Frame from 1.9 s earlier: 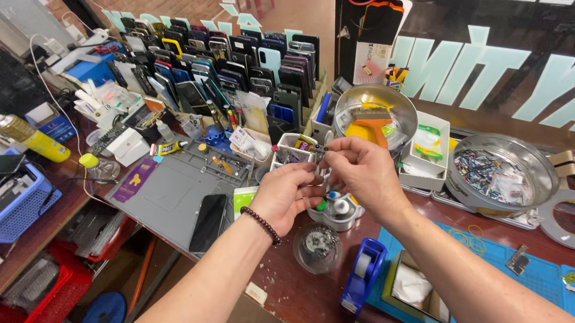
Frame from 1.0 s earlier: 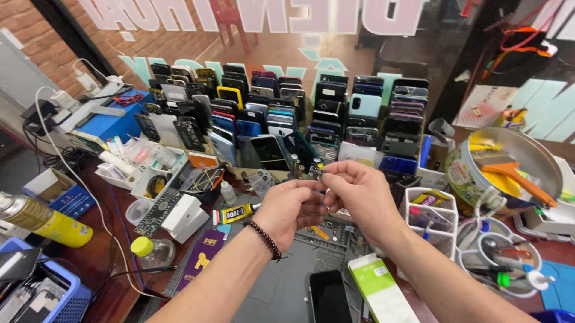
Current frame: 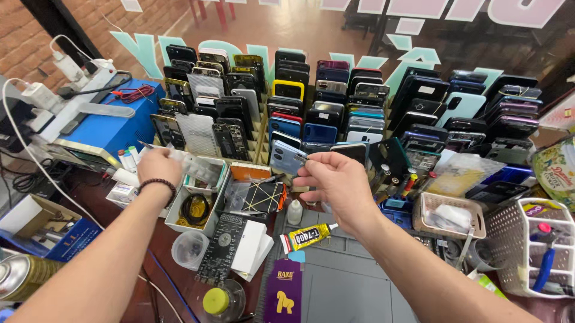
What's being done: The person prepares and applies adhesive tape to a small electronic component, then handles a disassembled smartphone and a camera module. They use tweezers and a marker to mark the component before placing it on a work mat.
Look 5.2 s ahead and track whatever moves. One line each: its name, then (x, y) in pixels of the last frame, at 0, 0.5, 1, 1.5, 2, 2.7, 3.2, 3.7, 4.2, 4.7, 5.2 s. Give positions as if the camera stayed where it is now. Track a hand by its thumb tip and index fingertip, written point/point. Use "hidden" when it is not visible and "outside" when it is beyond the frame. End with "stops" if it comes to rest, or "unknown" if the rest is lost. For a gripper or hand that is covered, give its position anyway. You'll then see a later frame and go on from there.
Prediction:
small phone camera module: (301, 158) (281, 160) (284, 156) (292, 160) (291, 161) (291, 160) (311, 171) (310, 174) (331, 165) (466, 189) outside
small clear zip bag: hidden hidden hidden hidden hidden hidden (150, 152) (146, 158) (183, 128) (443, 218) outside
left hand: (178, 150)/(172, 144) (180, 165)/(174, 167) (170, 166)/(166, 166) (169, 169)/(163, 164) (184, 169)/(167, 171) (145, 145)/(141, 145) (149, 151)/(140, 148) (148, 145)/(146, 144) (184, 123)/(184, 126) (454, 225)/(447, 225) outside
right hand: (310, 162)/(305, 162) (290, 162)/(288, 164) (292, 159)/(290, 161) (302, 163)/(300, 164) (301, 165)/(298, 165) (300, 166)/(297, 165) (321, 174)/(317, 174) (321, 178)/(318, 177) (342, 170)/(337, 168) (473, 201)/(465, 194) outside

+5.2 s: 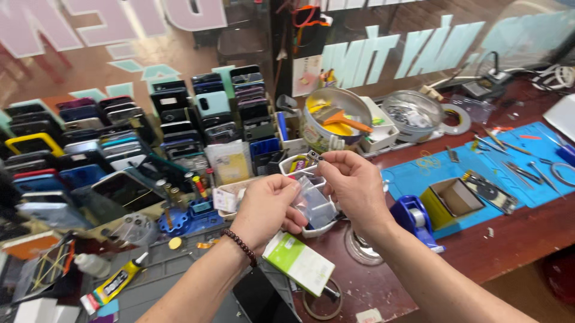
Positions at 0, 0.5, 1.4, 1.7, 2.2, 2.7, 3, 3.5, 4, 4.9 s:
small phone camera module: (314, 156) (427, 159) (428, 170) hidden hidden hidden hidden hidden hidden hidden
small clear zip bag: (311, 199) (394, 187) (429, 154) (432, 154) (426, 146) (434, 158) (440, 152) (437, 156) (430, 154) (439, 151)
left hand: (297, 186)/(302, 193) (381, 174)/(380, 171) (424, 147)/(422, 146) (423, 147)/(421, 146) (436, 147)/(419, 145) (432, 158)/(429, 151) (439, 156)/(436, 148) (449, 163)/(441, 143) (437, 159)/(432, 146) (448, 158)/(443, 140)
right hand: (322, 165)/(322, 161) (434, 170)/(433, 167) (424, 158)/(421, 155) (441, 146)/(429, 141) (433, 151)/(425, 139) (440, 162)/(430, 155) (447, 149)/(441, 139) (437, 156)/(434, 151) (440, 155)/(431, 154) (437, 143)/(431, 156)

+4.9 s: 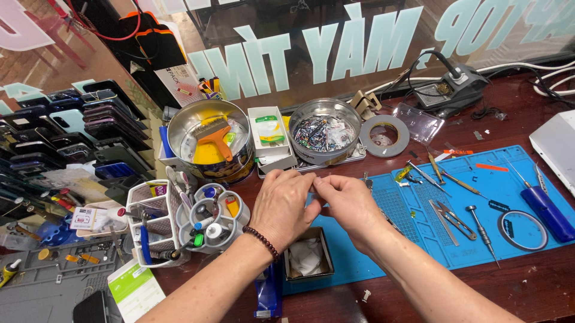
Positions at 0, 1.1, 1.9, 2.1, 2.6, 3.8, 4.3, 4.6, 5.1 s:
small phone camera module: hidden (347, 201) (306, 177) (302, 177) (300, 179) (294, 192) (277, 199) (265, 205) (235, 216)
small clear zip bag: (313, 192) (284, 193) (295, 189) (292, 190) (294, 188) (294, 184) (277, 188) (263, 196) (236, 205)
left hand: (316, 204)/(313, 180) (298, 194)/(281, 182) (308, 197)/(295, 173) (306, 199)/(294, 174) (308, 196)/(295, 172) (294, 171)/(299, 174) (278, 174)/(281, 181) (254, 177)/(265, 183) (227, 188)/(233, 194)
right hand: (316, 180)/(310, 195) (353, 205)/(354, 198) (317, 179)/(310, 169) (312, 179)/(306, 170) (313, 178)/(305, 173) (304, 171)/(301, 146) (284, 176)/(286, 171) (268, 178)/(274, 185) (249, 183)/(251, 189)

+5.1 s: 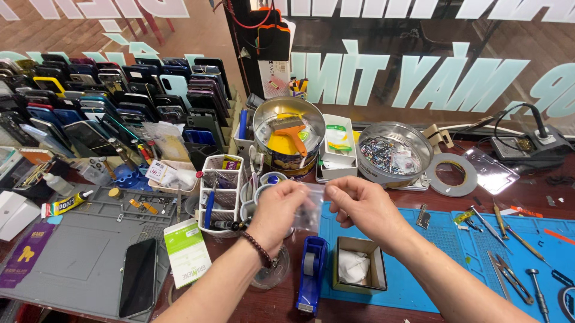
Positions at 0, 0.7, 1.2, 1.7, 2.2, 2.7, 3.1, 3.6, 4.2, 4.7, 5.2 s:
small phone camera module: (305, 218) (241, 185) (351, 210) (352, 219) (353, 226) (354, 231) (424, 221) hidden hidden hidden hidden
small clear zip bag: (308, 207) (239, 176) (353, 200) (430, 199) (393, 197) (356, 225) (428, 213) outside outside outside outside
silver and black marker pen: hidden hidden (379, 178) (444, 197) (468, 240) (490, 257) (526, 214) outside outside outside outside
black marker cap: hidden hidden hidden hidden hidden (333, 227) (344, 227) (358, 226) stops
left hand: (305, 190)/(308, 197) (228, 164)/(236, 164) (346, 184)/(355, 183) (426, 177)/(441, 184) (383, 180)/(391, 184) (358, 213)/(359, 217) (431, 198)/(436, 203) outside outside outside outside
right hand: (330, 191)/(326, 197) (267, 205)/(260, 199) (388, 169)/(377, 172) (447, 201)/(431, 211) (438, 219)/(426, 213) (471, 235)/(465, 246) (507, 218)/(496, 214) outside outside outside outside

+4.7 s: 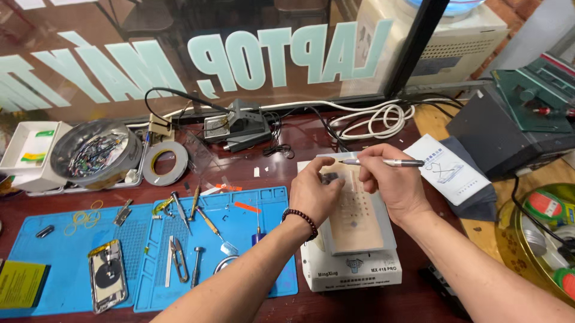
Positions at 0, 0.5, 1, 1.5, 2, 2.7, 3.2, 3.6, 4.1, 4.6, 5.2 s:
silver and black marker pen: (384, 162) (362, 174) (366, 178) (366, 178) (368, 176) (367, 178) (371, 173) (374, 174) (372, 177) (371, 176) (400, 157)
left hand: (340, 182)/(330, 165) (317, 187)/(318, 173) (329, 189)/(319, 178) (328, 188)/(317, 180) (328, 188)/(317, 179) (328, 188)/(317, 179) (329, 189)/(318, 179) (328, 188)/(317, 179) (329, 188)/(318, 179) (328, 188)/(316, 179) (324, 187)/(318, 177)
right hand: (365, 158)/(361, 159) (347, 175)/(347, 176) (350, 178)/(349, 180) (349, 177)/(348, 179) (349, 175)/(348, 179) (352, 175)/(350, 179) (354, 171)/(352, 176) (356, 173)/(354, 177) (353, 179)/(352, 181) (355, 175)/(353, 179) (380, 155)/(377, 157)

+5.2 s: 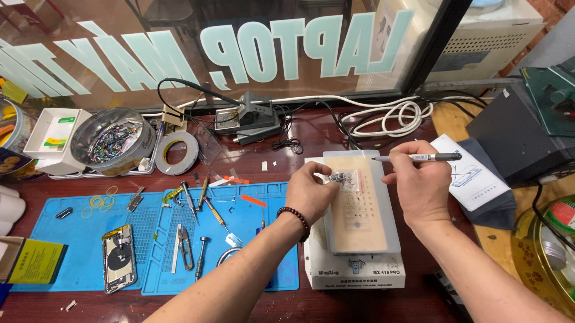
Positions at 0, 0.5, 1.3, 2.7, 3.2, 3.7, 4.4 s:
small clear zip bag: (345, 180) (281, 175) (105, 218) (93, 226) stops
silver and black marker pen: (418, 157) (388, 134) (266, 170) (428, 171) (355, 166) (265, 177) (270, 177)
small flat metal phone part: (135, 201) (135, 201) (135, 201) (326, 179) (206, 194) (133, 204) (129, 212)
left hand: (335, 184)/(329, 174) (269, 174)/(264, 160) (111, 216)/(92, 207) (319, 192)/(313, 176) (214, 200)/(196, 191) (145, 211)/(132, 203) (75, 206)/(73, 214)
right hand: (396, 154)/(392, 156) (362, 132)/(363, 133) (248, 172)/(251, 174) (402, 169)/(395, 164) (354, 160)/(341, 160) (272, 172)/(264, 171) (274, 172)/(269, 170)

